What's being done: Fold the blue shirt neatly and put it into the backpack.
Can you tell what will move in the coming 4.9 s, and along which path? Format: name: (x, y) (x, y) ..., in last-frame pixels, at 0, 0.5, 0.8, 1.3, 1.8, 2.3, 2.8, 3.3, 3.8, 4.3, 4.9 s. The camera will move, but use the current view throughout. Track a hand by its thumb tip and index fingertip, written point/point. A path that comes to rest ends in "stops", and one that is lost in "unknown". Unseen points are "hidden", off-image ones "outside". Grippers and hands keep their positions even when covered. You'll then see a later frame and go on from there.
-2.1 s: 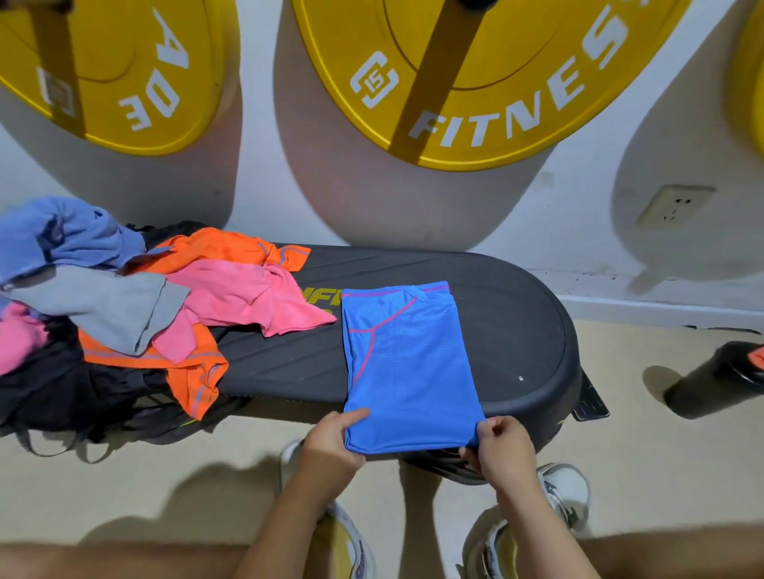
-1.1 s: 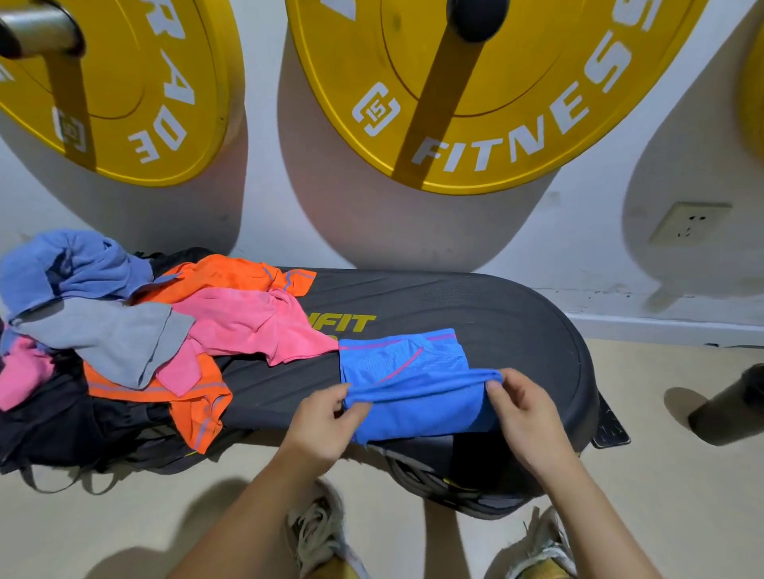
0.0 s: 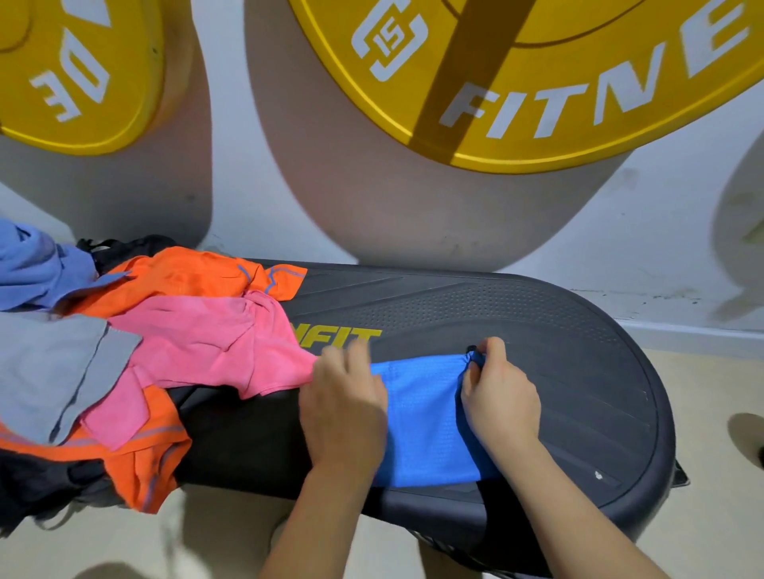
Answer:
bright blue shirt with pink seams: (420, 420) (410, 413) (415, 415) (412, 408) (493, 421) (480, 412) (466, 448) (458, 428) (453, 422) (436, 399) (482, 393)
left hand: (375, 377)/(365, 355) (447, 460)/(440, 418) (402, 444)/(390, 410) (413, 501)/(425, 449) (427, 404)/(446, 405) (451, 487)/(479, 454) (430, 517)/(464, 486) (424, 403)/(414, 401) (419, 390)/(402, 384) (461, 450)/(456, 428) (444, 396)/(450, 382)
right hand: (479, 359)/(483, 350) (448, 409)/(454, 366) (465, 405)/(503, 380) (461, 407)/(492, 384) (517, 483)/(509, 467) (511, 508)/(504, 467) (544, 534)/(501, 506) (501, 398)/(506, 400) (485, 386)/(506, 400) (479, 416)/(467, 382) (476, 415)/(489, 365)

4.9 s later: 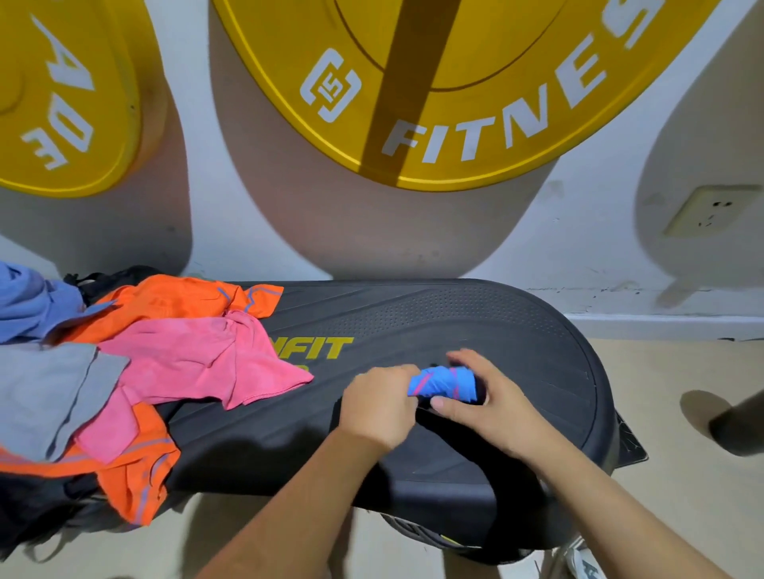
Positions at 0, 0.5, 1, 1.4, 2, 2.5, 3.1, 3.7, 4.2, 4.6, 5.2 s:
bright blue shirt with pink seams: (439, 383) (426, 490) hidden outside (140, 342) (163, 300) (232, 302) (252, 303) (270, 239) (239, 302) (225, 335)
orange shirt: (131, 460) (131, 460) (131, 460) (131, 460) (131, 460) (126, 438) (170, 405) (140, 385) stops
black backpack: (42, 507) (42, 507) (42, 507) (42, 507) (42, 507) (42, 507) (42, 507) outside outside (119, 397) (113, 390)
pink shirt: (197, 362) (197, 362) (197, 362) (197, 362) (197, 362) (232, 340) (237, 258) stops
gray garment: (50, 394) (50, 394) (50, 394) (50, 394) (87, 389) (287, 393) stops
periwinkle blue garment: (36, 304) (36, 304) (36, 304) (36, 304) (76, 286) (362, 286) stops
left hand: (407, 389)/(413, 377) (425, 484)/(417, 443) unknown
right hand: (432, 401)/(443, 358) (459, 432)/(427, 415) unknown

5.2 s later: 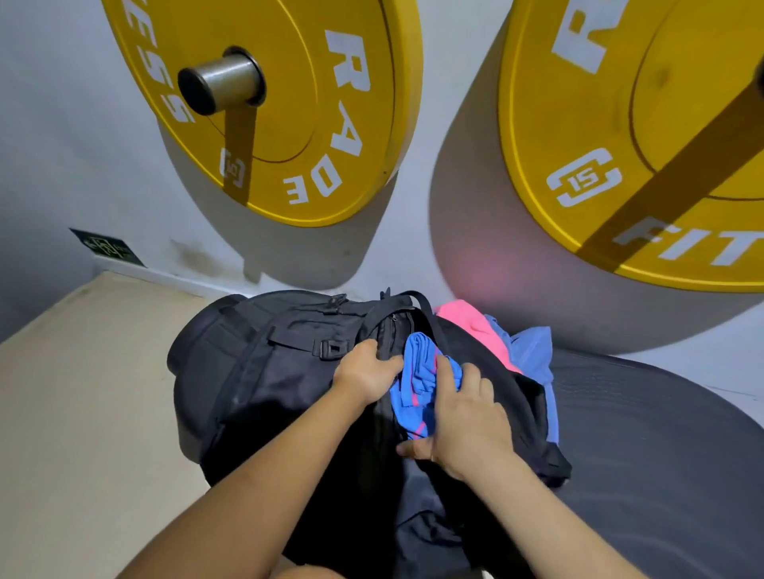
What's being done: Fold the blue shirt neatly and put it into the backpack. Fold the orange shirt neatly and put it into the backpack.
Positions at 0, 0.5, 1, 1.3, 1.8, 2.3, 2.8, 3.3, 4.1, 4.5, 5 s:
bright blue shirt with pink seams: (420, 384) (449, 399) (366, 367) (278, 351) hidden hidden hidden hidden hidden hidden hidden
orange shirt: (389, 436) (389, 436) (389, 436) (389, 436) (389, 436) (389, 436) (389, 436) (381, 364) (250, 283) hidden hidden
black backpack: (340, 418) (354, 429) (320, 426) (315, 403) (323, 404) (252, 361) (238, 389) (227, 421) stops
pink shirt: (475, 331) (475, 331) (475, 331) (475, 331) (475, 331) (475, 331) (475, 331) (453, 318) (442, 336) outside outside
gray garment: (454, 446) (454, 446) (454, 446) (454, 446) (454, 446) (454, 446) (454, 446) (444, 427) (367, 482) stops
periwinkle blue garment: (531, 356) (531, 356) (531, 356) (531, 356) (531, 356) (531, 356) (531, 356) (442, 359) (388, 347) (355, 340) (355, 340)
left hand: (405, 356)/(383, 367) (301, 281)/(295, 281) (219, 307)/(213, 311) (206, 282)/(209, 297) (276, 290)/(277, 309) (196, 244)/(197, 237) (329, 340)/(337, 340) (338, 245)/(363, 251) (263, 100)/(267, 121) (410, 239)/(444, 219) unknown
right hand: (400, 445)/(444, 355) (459, 396)/(470, 379) (374, 368)/(376, 351) (278, 350)/(293, 342) (391, 326)/(402, 293) (308, 266)/(311, 286) (464, 381)/(514, 322) (453, 379)/(447, 355) (426, 371)/(433, 357) (484, 390)/(440, 271) unknown

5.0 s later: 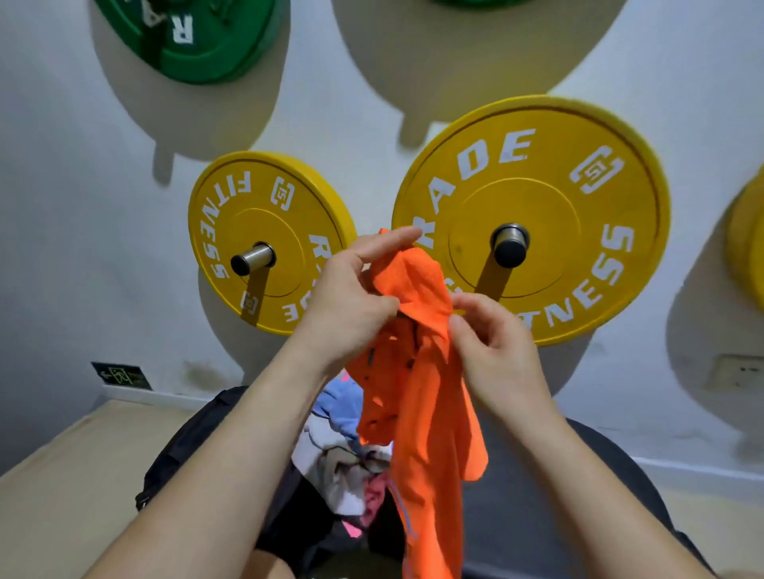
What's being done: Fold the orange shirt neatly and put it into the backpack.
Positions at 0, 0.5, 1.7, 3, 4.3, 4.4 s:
orange shirt: (420, 382) (656, 559) outside (543, 477) (527, 474) (523, 476)
left hand: (395, 309)/(422, 234) (514, 338)/(450, 347) (569, 494)/(587, 501) (452, 345)/(452, 352) (427, 396)/(421, 399) (416, 397)/(411, 399)
right hand: (443, 316)/(430, 302) (540, 307)/(540, 310) outside/(706, 317) (686, 413)/(694, 406) (479, 438)/(479, 425) (474, 437)/(474, 422)

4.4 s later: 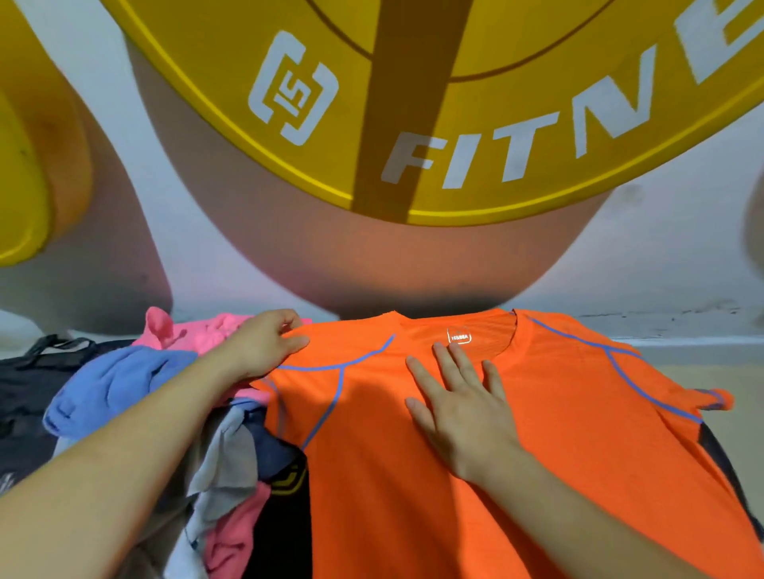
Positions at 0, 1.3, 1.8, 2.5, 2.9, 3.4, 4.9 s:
orange shirt: (501, 466) (475, 417) (485, 418) (507, 419) (483, 420) (483, 426) (447, 420)
left hand: (305, 334)/(296, 340) (695, 449)/(682, 419) (751, 417)/(743, 386) (679, 378)/(663, 371) (592, 399)/(608, 378) (628, 411)/(617, 383) (309, 362)/(301, 346)
right hand: (410, 400)/(409, 359) (654, 364)/(647, 369) (647, 363)/(650, 361) (658, 297)/(658, 297) (584, 297)/(590, 279) (579, 297)/(575, 269) (304, 371)/(309, 374)

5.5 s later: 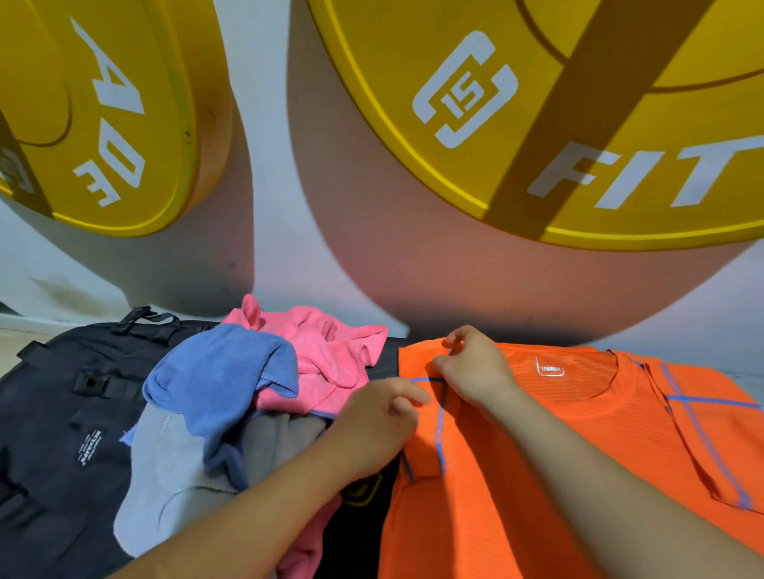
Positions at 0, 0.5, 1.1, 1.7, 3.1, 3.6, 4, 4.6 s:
orange shirt: (567, 472) (578, 477) outside outside outside hidden hidden (600, 543)
left hand: (409, 412)/(433, 402) (392, 392)/(398, 354) (404, 537)/(388, 558) outside outside unknown
right hand: (438, 363)/(441, 349) (451, 364)/(447, 320) outside outside unknown

